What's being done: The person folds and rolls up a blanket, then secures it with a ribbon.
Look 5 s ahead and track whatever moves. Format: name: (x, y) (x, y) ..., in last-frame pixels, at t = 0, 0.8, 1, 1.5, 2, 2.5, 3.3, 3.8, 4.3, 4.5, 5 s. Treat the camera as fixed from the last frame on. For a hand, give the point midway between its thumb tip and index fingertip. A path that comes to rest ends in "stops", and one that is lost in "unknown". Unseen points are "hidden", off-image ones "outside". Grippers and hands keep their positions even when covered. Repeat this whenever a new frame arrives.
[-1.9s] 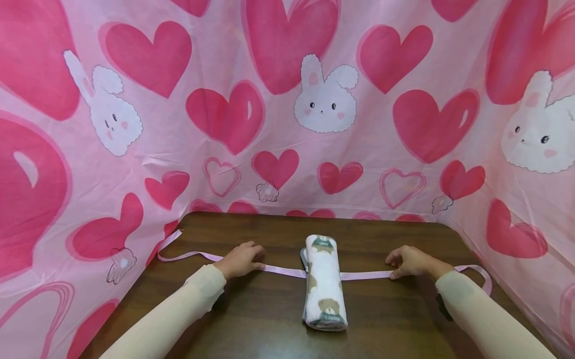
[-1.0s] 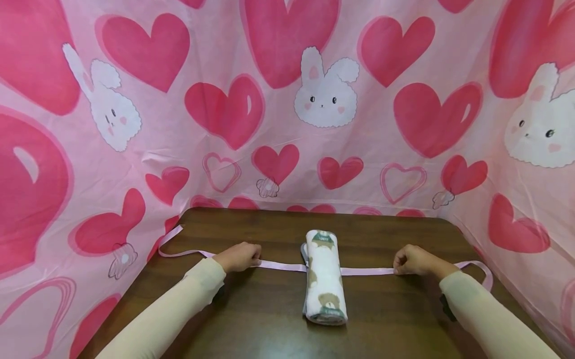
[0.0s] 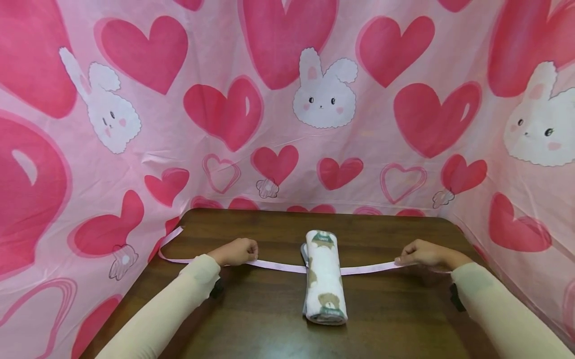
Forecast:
pink satin ribbon: (302, 269) (302, 269) (303, 269) (304, 268) (304, 268) (304, 269) (311, 263) (306, 271) (317, 264) stops
left hand: (256, 260) (249, 262) (246, 263) (244, 264) (238, 261) (236, 260) (230, 262) stops
right hand: (404, 267) (430, 246) (432, 238) (426, 208) (375, 189) (317, 218) (289, 258) (279, 288) (298, 265) (331, 259) (358, 281)

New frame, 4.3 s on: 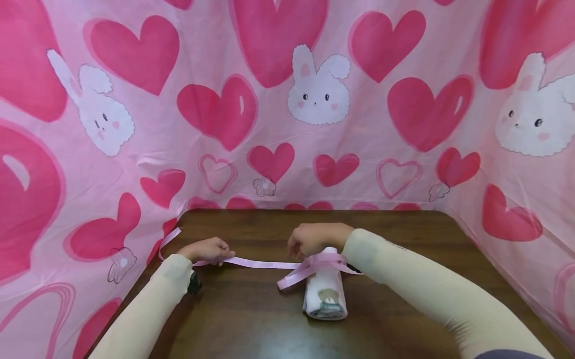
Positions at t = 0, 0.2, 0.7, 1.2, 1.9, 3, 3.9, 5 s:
pink satin ribbon: (314, 261) (315, 261) (316, 260) (315, 259) (297, 277) (309, 263) (313, 258) (312, 252)
left hand: (227, 262) (227, 262) (226, 262) (226, 260) (227, 257) (226, 255) (221, 259) (221, 247)
right hand: (296, 263) (328, 256) (355, 277) (338, 259) (257, 296) (311, 259) (336, 259) (326, 251)

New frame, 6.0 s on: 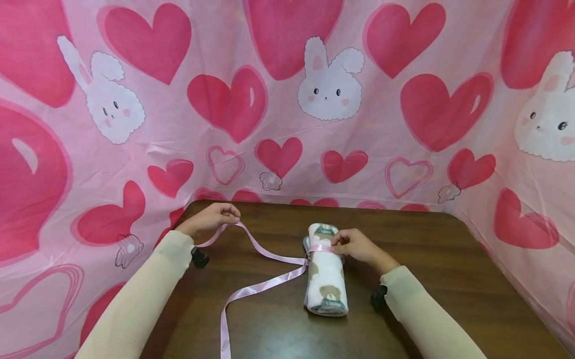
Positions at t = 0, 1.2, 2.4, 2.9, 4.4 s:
left hand: (237, 222) (313, 214) (316, 236) (317, 236) (309, 240)
right hand: (332, 251) (310, 233) (333, 234) (350, 234) (468, 246)

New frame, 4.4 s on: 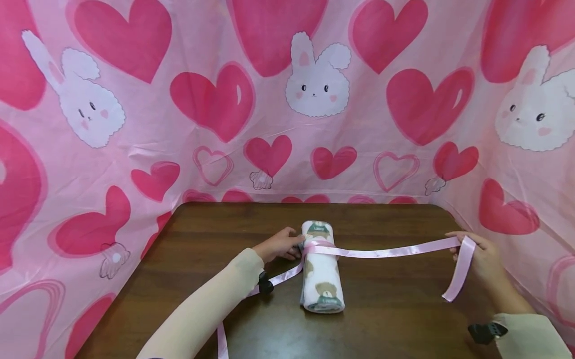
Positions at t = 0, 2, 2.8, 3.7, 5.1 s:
left hand: (302, 238) (305, 254) (311, 250) (317, 257) (319, 262)
right hand: (457, 237) (429, 272) (343, 260) (336, 262) (327, 264)

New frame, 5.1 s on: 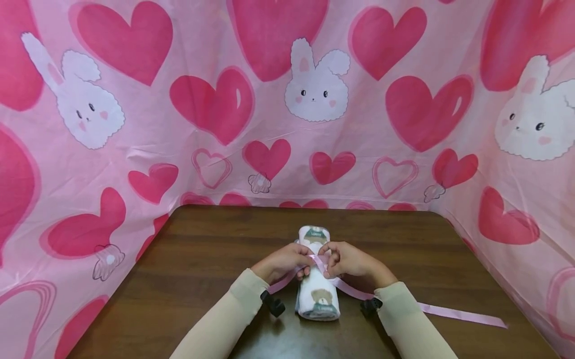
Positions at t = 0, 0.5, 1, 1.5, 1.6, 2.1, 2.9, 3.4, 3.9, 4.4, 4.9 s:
left hand: (315, 267) (317, 263) (318, 259) (318, 258) (318, 258) (317, 260) (313, 264) (312, 261) (309, 257) (308, 256) (301, 256)
right hand: (323, 269) (322, 266) (319, 264) (325, 257) (325, 256) (318, 252) (326, 253) (327, 257) (330, 263) (336, 249) (343, 237)

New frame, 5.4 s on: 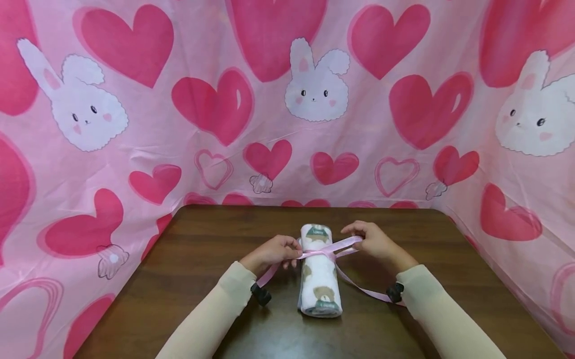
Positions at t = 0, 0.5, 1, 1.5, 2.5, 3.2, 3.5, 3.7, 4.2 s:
right hand: (349, 240) (359, 238) (361, 242) (364, 238) (381, 231) (380, 220) (381, 221) (385, 227) (395, 238)

